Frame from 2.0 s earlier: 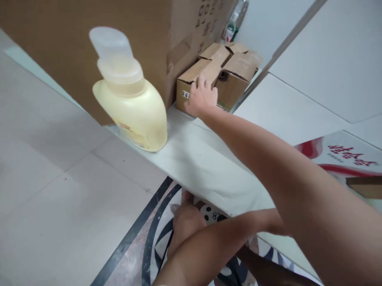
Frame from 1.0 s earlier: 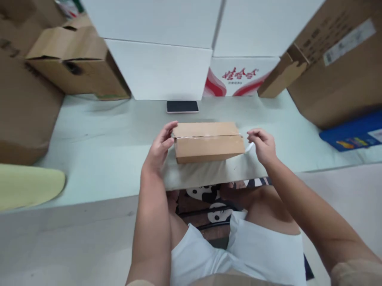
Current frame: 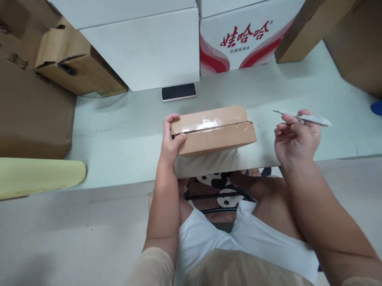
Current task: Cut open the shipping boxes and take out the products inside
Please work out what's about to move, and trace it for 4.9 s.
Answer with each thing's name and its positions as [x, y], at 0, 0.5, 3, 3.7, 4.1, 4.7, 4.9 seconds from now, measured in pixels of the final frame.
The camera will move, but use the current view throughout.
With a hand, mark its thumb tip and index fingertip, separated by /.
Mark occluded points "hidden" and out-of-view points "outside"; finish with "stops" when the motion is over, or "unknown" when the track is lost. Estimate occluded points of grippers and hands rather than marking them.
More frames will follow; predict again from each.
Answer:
small narrow cardboard box: [213, 131] [228, 138] [235, 141] [235, 141] [235, 141] [237, 135] [236, 134]
white utility knife: [304, 118] [297, 153] [271, 113] stops
left hand: [187, 135]/[178, 118] [202, 143]/[192, 123] [182, 170]/[197, 172] [235, 210]/[249, 193] [198, 162]/[204, 169] [189, 136]/[208, 140] [183, 140]/[203, 143]
right hand: [292, 124]/[300, 116] [292, 155]/[277, 151] [315, 125]/[318, 110] [201, 234]/[192, 200] unknown

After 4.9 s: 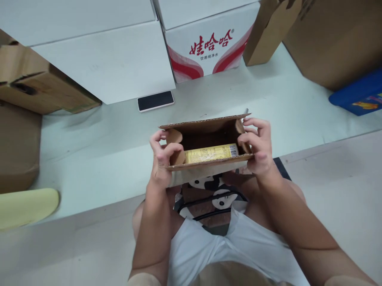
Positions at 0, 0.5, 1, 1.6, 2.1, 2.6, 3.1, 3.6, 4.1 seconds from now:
small narrow cardboard box: [207, 143] [219, 141] [219, 147] [222, 145] [214, 149] stops
yellow cream puff snack box: [211, 154] [211, 154] [213, 143] [181, 75] [189, 179] [212, 216] [218, 203] [181, 40] [229, 26]
left hand: [155, 156]/[181, 154] [238, 177]/[237, 172] [226, 145]/[226, 129] unknown
right hand: [264, 153]/[237, 148] [265, 162]/[246, 147] [260, 159]/[243, 145] [251, 139]/[246, 120] [271, 144]/[263, 126] [229, 234]/[220, 199] [249, 230]/[232, 199] [210, 1]/[203, 38] [276, 14]/[252, 43]

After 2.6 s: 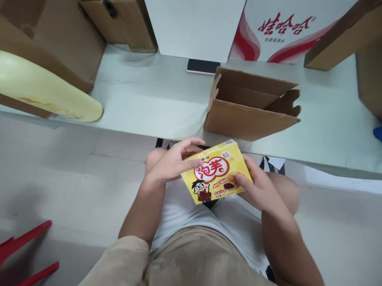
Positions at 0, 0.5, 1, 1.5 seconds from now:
yellow cream puff snack box: [216, 172] [229, 160] [265, 4] [317, 5]
left hand: [205, 164]/[203, 146] [204, 165]/[204, 140] outside [213, 12]/[213, 36]
right hand: [234, 176]/[233, 157] [256, 172]/[247, 155] outside/[291, 4] [375, 1]/[331, 28]

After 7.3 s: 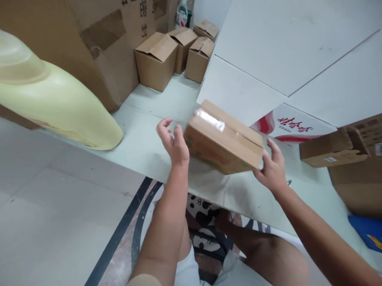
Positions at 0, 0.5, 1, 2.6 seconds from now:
larger taped cardboard box: [224, 139] [252, 163] [280, 174] [295, 178]
white utility knife: [289, 183] [289, 183] [290, 185] [333, 208]
left hand: [177, 123]/[173, 121] [241, 144]/[237, 130] [255, 154]/[245, 150] [272, 176]/[253, 159]
right hand: [252, 163]/[254, 148] [286, 182]/[285, 176] [288, 184]/[295, 175] [301, 200]/[303, 193]

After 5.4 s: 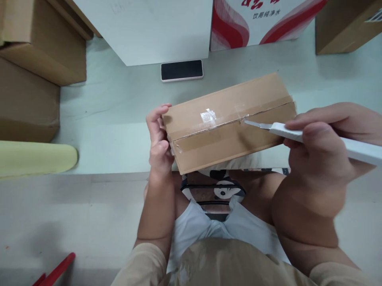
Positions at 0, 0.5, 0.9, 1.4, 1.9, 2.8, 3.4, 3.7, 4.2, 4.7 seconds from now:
larger taped cardboard box: [228, 123] [231, 123] [231, 126] [228, 122] [238, 122] [240, 136] [242, 138] [239, 126] [236, 133] [232, 126]
white utility knife: [316, 139] [291, 132] [284, 130] [280, 129] hidden hidden hidden hidden hidden hidden
left hand: [171, 149]/[165, 111] [175, 155]/[166, 114] [175, 150]/[160, 113] [165, 127]/[168, 125] [182, 128]/[176, 110] [189, 135]/[185, 122] [207, 144]/[213, 140] [174, 152]/[178, 146] [162, 157]/[150, 143] [163, 148]/[146, 137]

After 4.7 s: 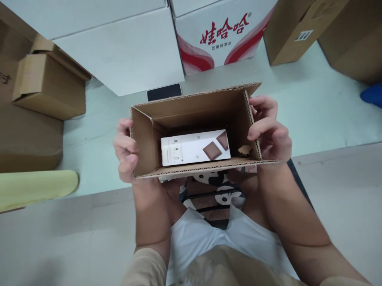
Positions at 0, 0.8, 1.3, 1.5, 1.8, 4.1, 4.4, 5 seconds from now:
larger taped cardboard box: [196, 133] [208, 131] [203, 127] [204, 128] [200, 138] [193, 135] stops
white Super Meal box: [195, 148] [195, 148] [195, 148] [195, 148] [195, 148] [206, 229] [242, 274] outside
left hand: [137, 157]/[129, 152] [137, 159]/[142, 151] [172, 157]/[169, 147] [159, 152]/[162, 164] [151, 170]/[160, 178] [188, 260]/[189, 285] [196, 283]/[182, 273] outside

